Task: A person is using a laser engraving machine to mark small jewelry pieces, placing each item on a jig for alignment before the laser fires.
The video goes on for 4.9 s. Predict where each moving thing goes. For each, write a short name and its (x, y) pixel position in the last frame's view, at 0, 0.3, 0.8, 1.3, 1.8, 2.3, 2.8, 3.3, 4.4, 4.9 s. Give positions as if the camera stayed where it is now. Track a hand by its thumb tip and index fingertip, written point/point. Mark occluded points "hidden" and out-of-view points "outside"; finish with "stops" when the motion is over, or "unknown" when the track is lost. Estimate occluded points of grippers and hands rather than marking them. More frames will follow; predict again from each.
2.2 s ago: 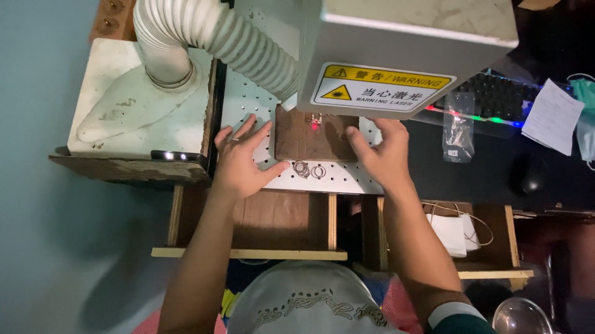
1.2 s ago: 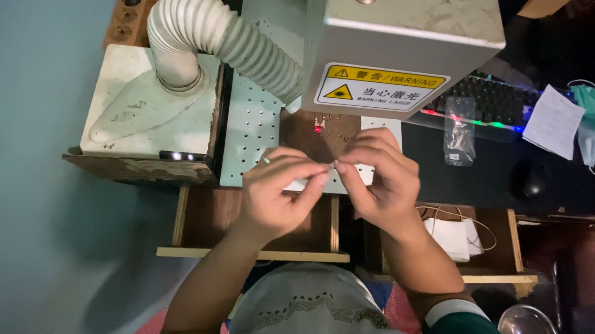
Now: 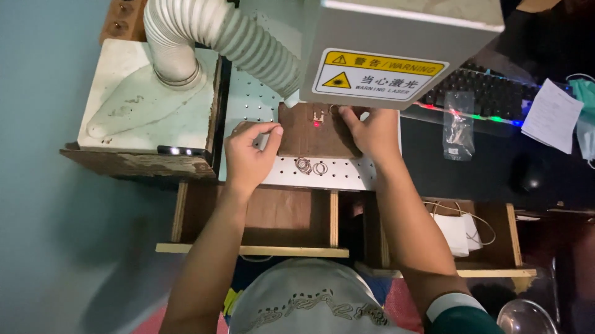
small metal ring: (320, 168) (320, 168) (323, 168) (331, 170) (329, 160) (333, 166) (330, 177) (347, 168) (348, 197) (347, 200)
left hand: (278, 127)/(278, 126) (277, 127)/(277, 126) (277, 130)/(278, 127) (323, 168)/(331, 160) (322, 160)/(323, 156) (321, 159)/(322, 157) (321, 159)/(321, 158) (293, 168)/(294, 171) (343, 194)/(343, 196) (344, 200)/(343, 197)
right hand: (345, 108)/(348, 102) (334, 162)/(331, 158) (326, 172)/(324, 171) (341, 170)/(336, 172) (329, 168)/(333, 158) (339, 164)/(341, 160) (332, 173)/(331, 172) (350, 162)/(351, 162) (358, 199)/(354, 192) (350, 196)/(352, 195)

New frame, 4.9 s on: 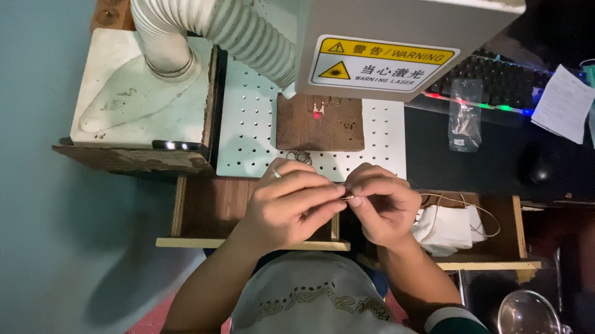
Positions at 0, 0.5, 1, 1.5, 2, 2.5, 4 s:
small metal ring: (348, 198) (358, 180) (355, 180) (357, 183) (330, 215) (331, 223) (326, 116)
small metal ring: (292, 156) (291, 157) (284, 156) (291, 169) (312, 209) (301, 202) hidden
left hand: (345, 198)/(344, 196) (284, 162)/(286, 161) (285, 161)/(282, 162) (285, 175)/(289, 176) (306, 205)/(315, 208) (300, 197)/(304, 198) (307, 127)/(303, 117)
right hand: (351, 194)/(353, 192) (358, 179)/(363, 179) (358, 177)/(362, 179) (355, 181)/(359, 183) (328, 216)/(339, 212) (328, 217)/(337, 216) (332, 122)/(332, 118)

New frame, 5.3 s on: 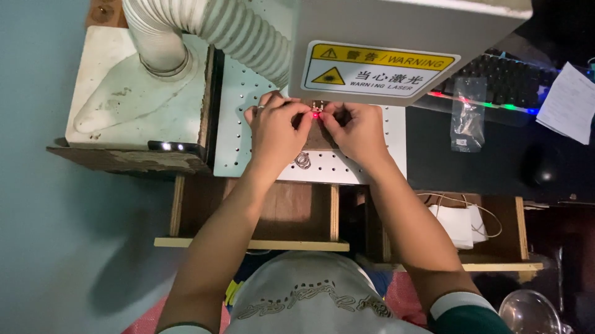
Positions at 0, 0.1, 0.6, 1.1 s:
left hand: (308, 115)/(308, 113) (308, 115)/(307, 113) (286, 148)/(272, 115) (285, 154)/(272, 121)
right hand: (326, 117)/(326, 114) (327, 117)/(327, 114) (348, 148)/(367, 116) (342, 157)/(353, 124)

